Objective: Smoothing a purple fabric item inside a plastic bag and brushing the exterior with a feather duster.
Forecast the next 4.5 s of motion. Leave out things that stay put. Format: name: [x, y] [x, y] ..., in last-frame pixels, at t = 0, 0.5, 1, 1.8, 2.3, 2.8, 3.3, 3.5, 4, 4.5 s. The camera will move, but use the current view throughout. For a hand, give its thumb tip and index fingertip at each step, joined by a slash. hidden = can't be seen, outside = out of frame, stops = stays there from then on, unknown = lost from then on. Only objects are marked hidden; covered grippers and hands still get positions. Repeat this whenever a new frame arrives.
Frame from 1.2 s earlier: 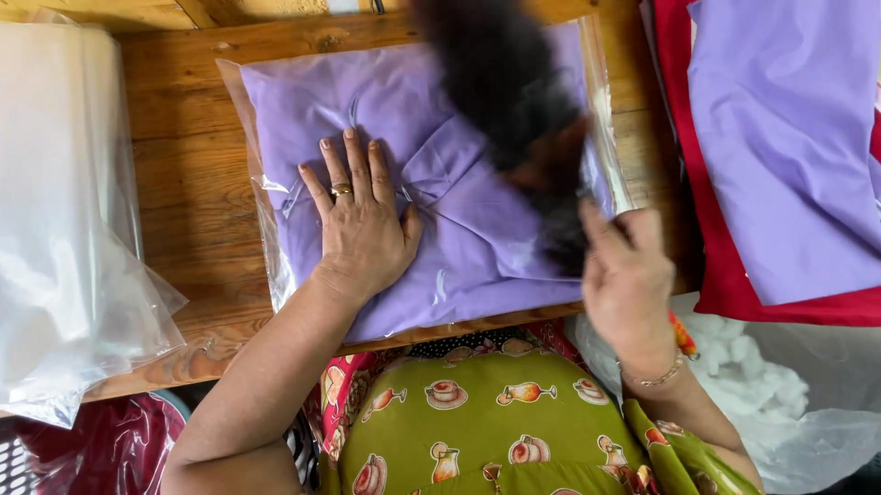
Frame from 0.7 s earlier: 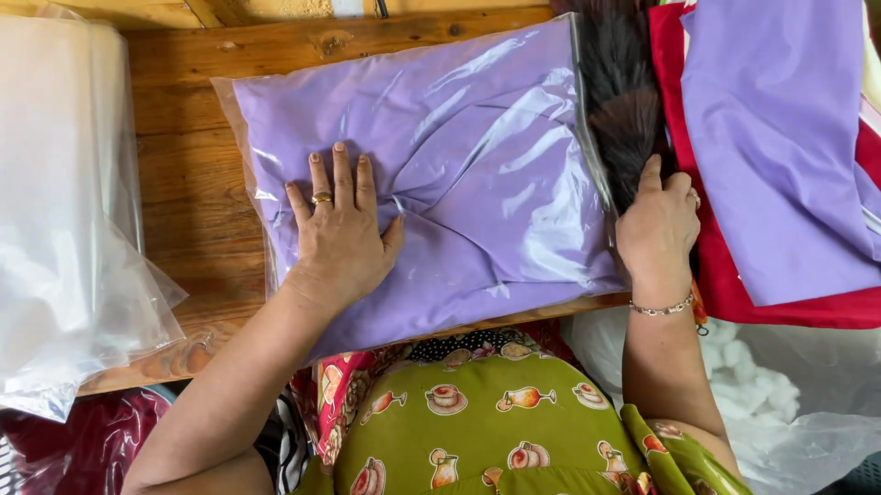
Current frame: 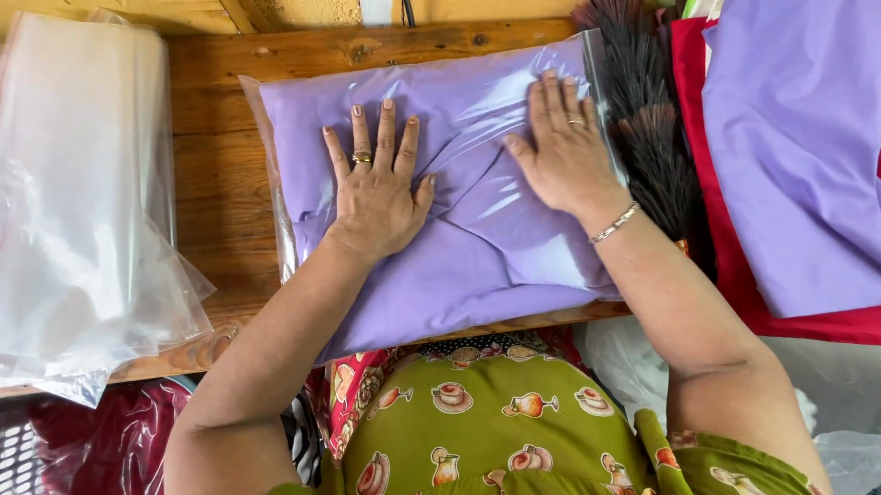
purple fabric in clear plastic bag: [434, 195] [441, 191] [442, 194] [441, 188] [422, 225] [420, 184] [433, 190] [431, 192] [420, 191] [414, 194]
left hand: [435, 177]/[413, 118] [435, 182]/[415, 123] [438, 184]/[419, 122] [423, 183]/[396, 126] [404, 205]/[368, 141] [396, 190]/[376, 210] [424, 203]/[393, 140] [428, 199]/[395, 139] [453, 228]/[411, 145] [421, 183]/[384, 126]
right hand: [503, 135]/[534, 84] [413, 168]/[426, 107] [452, 217]/[470, 147] [525, 225]/[561, 166] [553, 217]/[569, 193] unknown

